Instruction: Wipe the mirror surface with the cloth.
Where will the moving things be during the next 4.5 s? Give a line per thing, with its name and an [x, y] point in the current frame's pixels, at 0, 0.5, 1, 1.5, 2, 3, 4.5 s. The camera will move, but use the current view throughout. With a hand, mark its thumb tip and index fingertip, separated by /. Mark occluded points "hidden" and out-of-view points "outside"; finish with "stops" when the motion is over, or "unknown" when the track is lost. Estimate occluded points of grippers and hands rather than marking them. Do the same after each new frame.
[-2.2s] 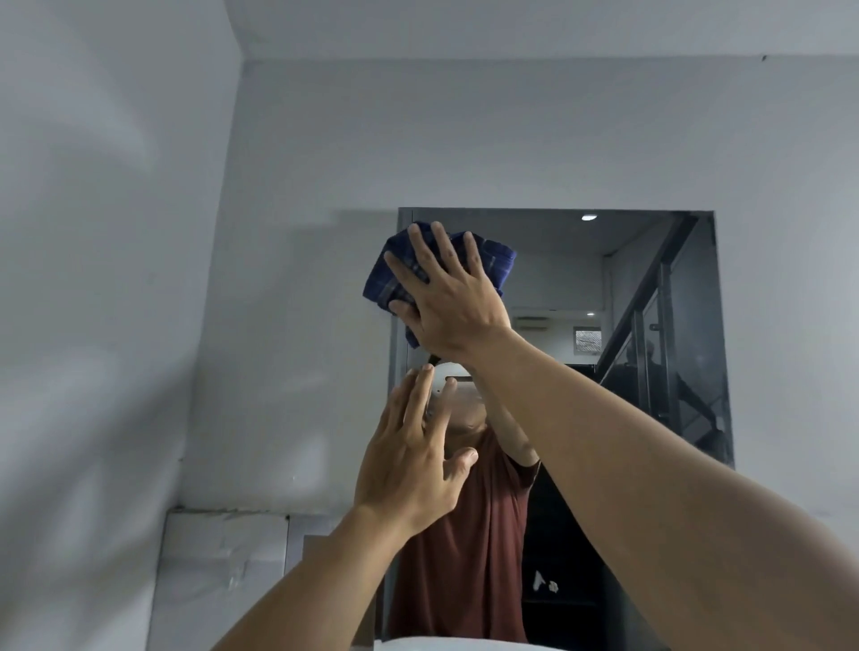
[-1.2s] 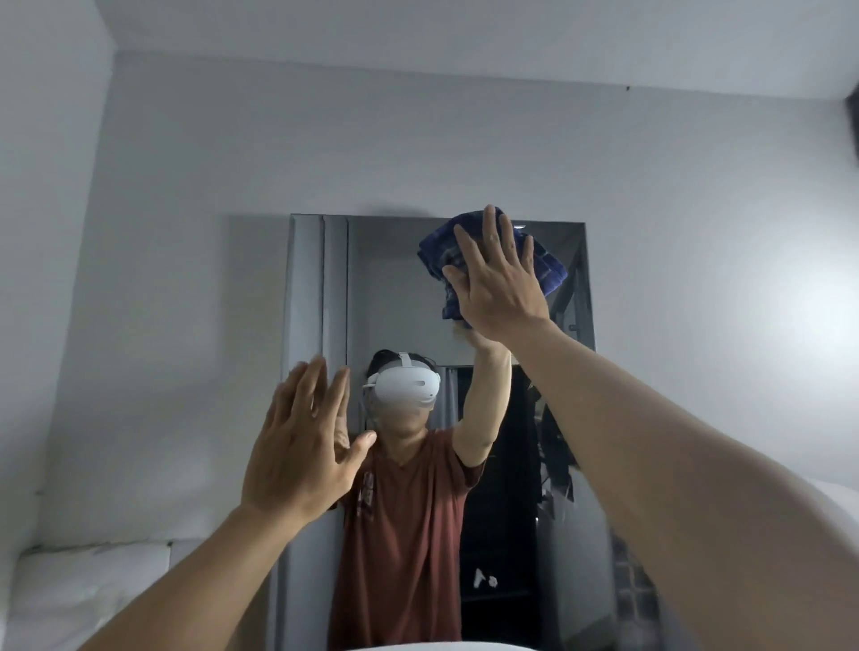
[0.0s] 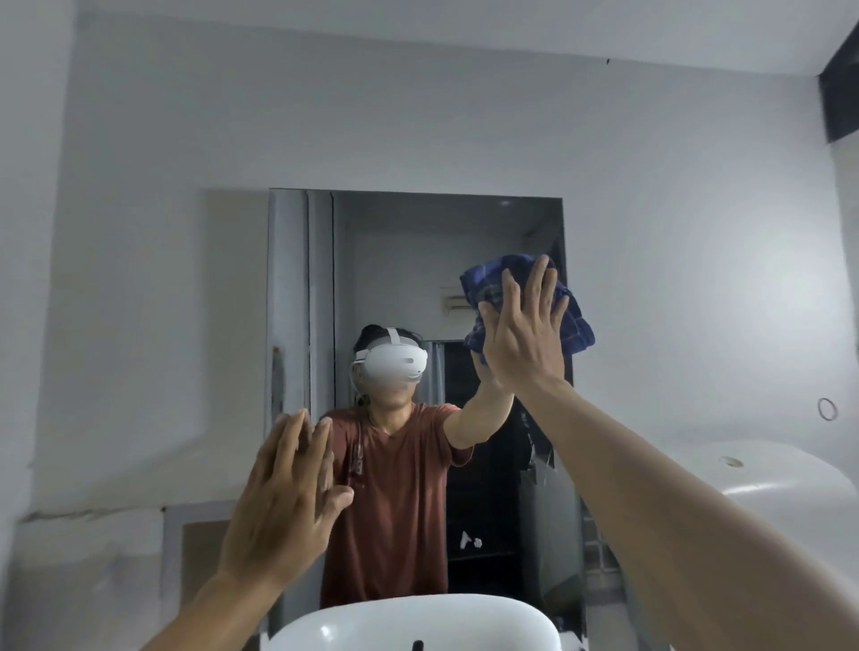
blue plaid cloth: [525, 307] [430, 297] [346, 294] [329, 363] [405, 357] [525, 364] [427, 409]
left hand: [355, 480]/[319, 426] [349, 495]/[319, 422] [337, 544]/[312, 451] [338, 543]/[309, 446] [336, 548]/[316, 460] [342, 465]/[346, 381] [324, 354]/[325, 296]
right hand: [491, 303]/[511, 275] [386, 301]/[401, 259] [296, 307]/[305, 265] [297, 393]/[281, 352] [370, 376]/[369, 330] [497, 362]/[510, 324] [381, 418]/[398, 370]

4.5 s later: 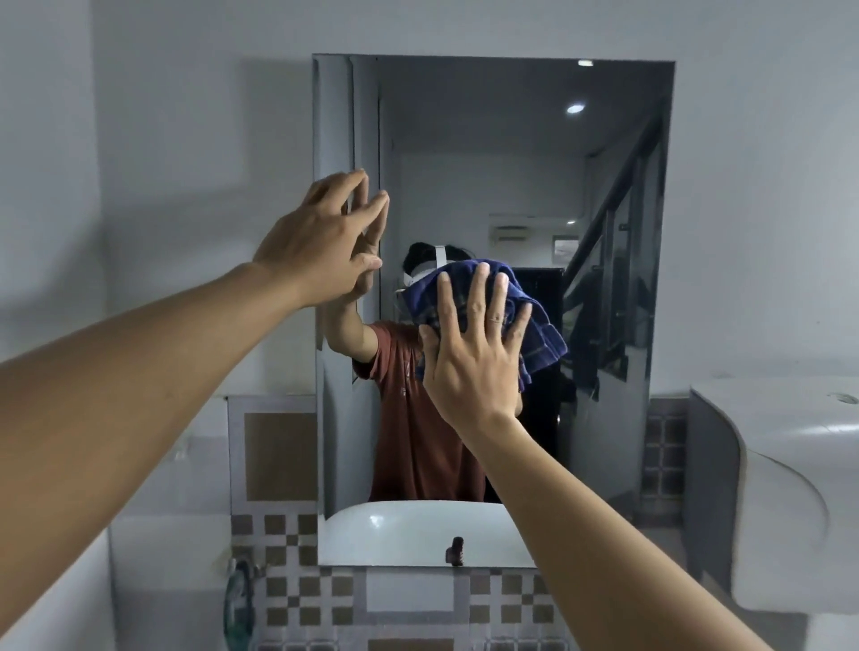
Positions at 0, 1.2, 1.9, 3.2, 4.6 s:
blue plaid cloth: [483, 319] [446, 397] [585, 385] [400, 420] [594, 458]
left hand: [374, 254]/[376, 188] [372, 267]/[386, 216] [417, 348]/[418, 272] [396, 342]/[402, 281] [399, 405]/[396, 343]
right hand: [433, 325]/[454, 275] [409, 431]/[396, 382] [542, 389]/[558, 342] [356, 445]/[356, 393] [555, 456]/[584, 414]

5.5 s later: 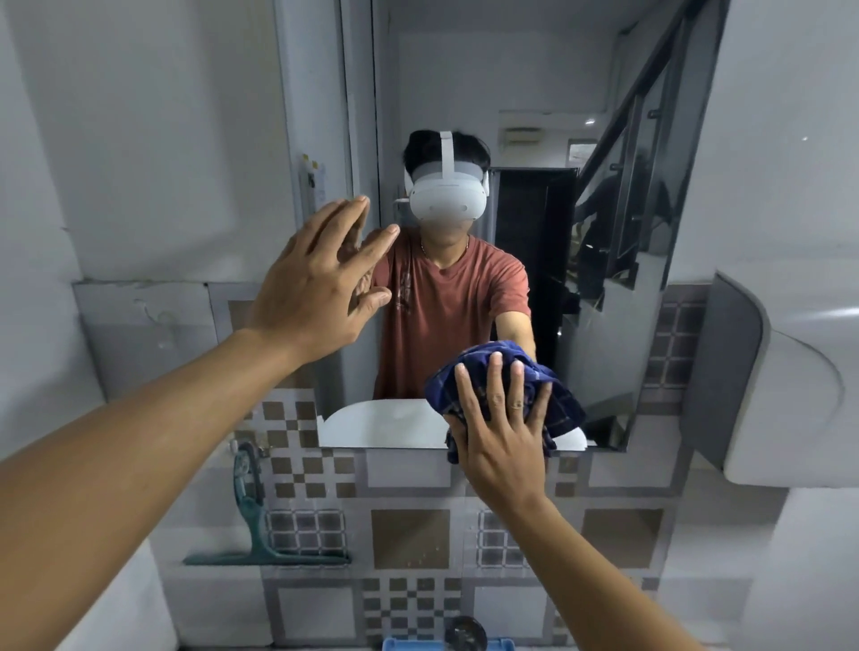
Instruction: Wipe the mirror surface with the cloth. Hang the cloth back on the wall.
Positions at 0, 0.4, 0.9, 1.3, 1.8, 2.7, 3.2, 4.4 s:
blue plaid cloth: [503, 393] [411, 404] [368, 429] [344, 536] [235, 495] [129, 323] [135, 318] [144, 345]
left hand: [382, 289]/[383, 220] [382, 287]/[383, 222] [374, 292]/[382, 227] [336, 324]/[353, 275] [228, 435]/[233, 435] [115, 268]/[105, 257] [84, 257]/[96, 251] [110, 314]/[134, 294]
right hand: [457, 410]/[470, 363] [372, 437]/[361, 392] [343, 472]/[325, 455] [338, 503]/[323, 484] [277, 429]/[253, 416] [183, 284]/[150, 244] [172, 286]/[146, 251] [157, 318]/[168, 318]

